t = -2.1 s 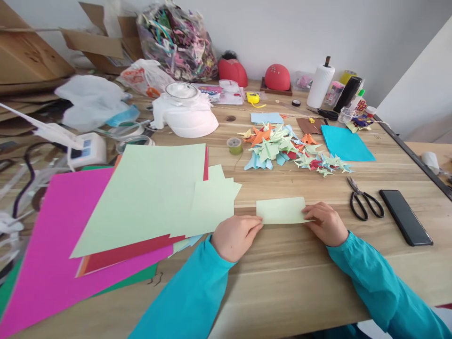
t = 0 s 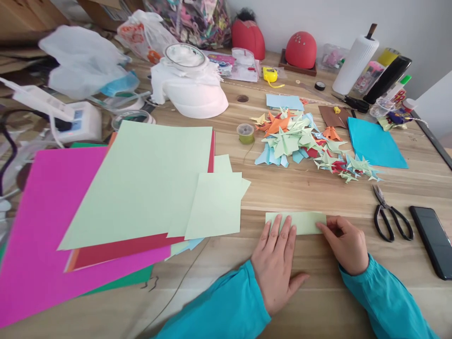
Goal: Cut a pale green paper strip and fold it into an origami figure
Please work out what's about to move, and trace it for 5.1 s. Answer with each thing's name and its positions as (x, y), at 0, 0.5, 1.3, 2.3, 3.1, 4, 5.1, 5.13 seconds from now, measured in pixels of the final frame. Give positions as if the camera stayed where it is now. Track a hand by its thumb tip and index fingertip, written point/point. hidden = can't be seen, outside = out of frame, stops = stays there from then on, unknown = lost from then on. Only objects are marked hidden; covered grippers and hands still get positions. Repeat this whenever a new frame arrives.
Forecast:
right hand: (319, 224)/(324, 228) (320, 226)/(330, 220) (322, 225)/(330, 223) (322, 223)/(330, 225) (305, 244)/(305, 244) (315, 249)/(315, 243) (327, 240)/(319, 237) (327, 240)/(319, 237)

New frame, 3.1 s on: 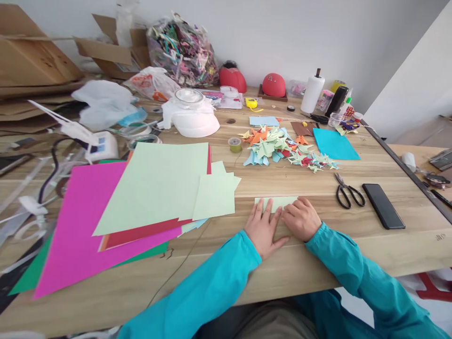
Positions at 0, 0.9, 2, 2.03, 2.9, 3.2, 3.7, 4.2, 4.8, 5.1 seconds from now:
pale green paper piece: (276, 203) (278, 204) (277, 202) (277, 202) (275, 197) (275, 195) (274, 192) (274, 198) (268, 189) (273, 197)
left hand: (288, 238)/(281, 208) (273, 234)/(268, 211) (259, 224)/(262, 213) (258, 224)/(262, 213) (271, 205)/(270, 207) (274, 201)/(272, 203) (263, 197)/(268, 192) (267, 203)/(271, 203) (256, 196)/(261, 196) (262, 200)/(269, 200)
right hand: (284, 215)/(285, 218) (292, 218)/(292, 216) (300, 211)/(296, 212) (300, 211)/(296, 212) (280, 204)/(280, 206) (279, 200)/(278, 204) (286, 197)/(280, 196) (282, 201)/(279, 203) (295, 188)/(293, 189) (285, 199)/(279, 196)

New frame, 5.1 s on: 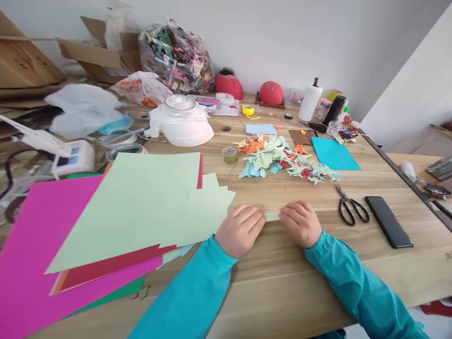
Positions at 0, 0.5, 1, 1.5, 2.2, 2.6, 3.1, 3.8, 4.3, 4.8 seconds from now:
pale green paper piece: (272, 217) (269, 205) (259, 215) (267, 213) (274, 222) (278, 205) (273, 223) (268, 220) (266, 213) (275, 228)
left hand: (260, 222)/(267, 221) (266, 216)/(268, 228) (248, 201)/(255, 217) (256, 212)/(258, 203) (271, 228)/(273, 229) (246, 209)/(252, 200) (265, 219)/(272, 220) (255, 207)/(253, 217) (270, 219)/(270, 207) (270, 220)/(273, 209)
right hand: (285, 218)/(279, 215) (286, 224)/(280, 220) (284, 240)/(281, 242) (290, 216)/(288, 218) (281, 226)/(277, 229) (297, 209)/(293, 213) (287, 220)/(283, 224) (280, 234)/(280, 207) (273, 236)/(273, 215) (283, 223)/(277, 213)

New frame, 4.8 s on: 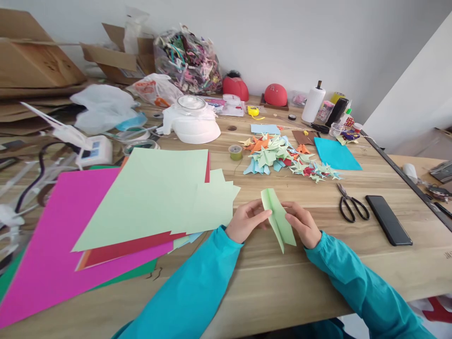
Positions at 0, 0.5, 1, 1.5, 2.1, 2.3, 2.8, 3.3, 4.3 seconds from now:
pale green paper piece: (278, 219) (277, 233) stops
left hand: (273, 211)/(275, 203) (268, 215)/(272, 215) (266, 212)/(273, 205) stops

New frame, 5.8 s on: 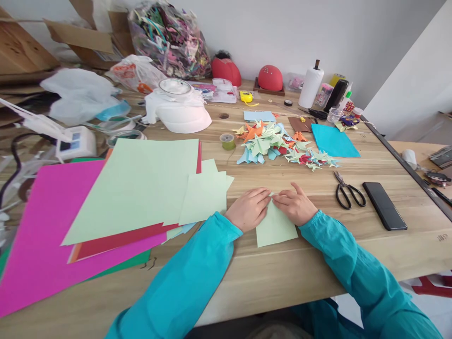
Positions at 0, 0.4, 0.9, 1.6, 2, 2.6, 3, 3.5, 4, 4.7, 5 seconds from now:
pale green paper piece: (275, 221) (275, 221) (274, 222) (277, 220) (277, 220) (279, 218) (278, 217) (278, 215) (272, 211) (273, 215) (274, 216)
left hand: (267, 208)/(274, 199) (263, 210)/(274, 206) (266, 210)/(273, 207) (266, 210)/(275, 206) (271, 211)/(275, 207) (285, 218)/(278, 197) (286, 219)/(277, 195) (285, 216)/(277, 191) (264, 200)/(260, 181) (262, 202)/(272, 192) (264, 202)/(274, 192)
right hand: (280, 203)/(273, 205) (280, 203)/(272, 205) (273, 207)/(271, 199) (284, 212)/(286, 205) (278, 205)/(277, 197) (280, 203)/(277, 199) (283, 207)/(280, 202) (289, 210)/(286, 209) (277, 197)/(272, 193) (279, 197)/(271, 195) (279, 198)/(271, 191)

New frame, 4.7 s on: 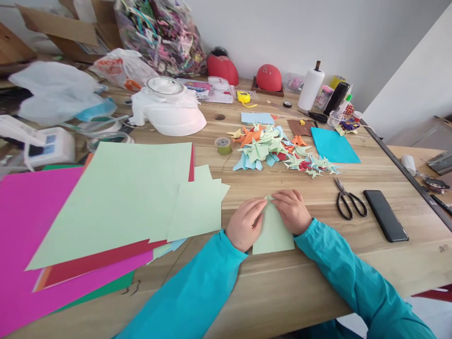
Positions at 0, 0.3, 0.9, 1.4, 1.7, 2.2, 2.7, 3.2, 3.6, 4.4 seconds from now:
left hand: (260, 212)/(270, 201) (262, 212)/(273, 202) (264, 212)/(271, 206) (263, 212)/(271, 205) (265, 214)/(271, 207) (264, 217)/(272, 208) (264, 217)/(272, 208) (265, 217)/(273, 209) (265, 218)/(273, 211) (266, 221)/(270, 213)

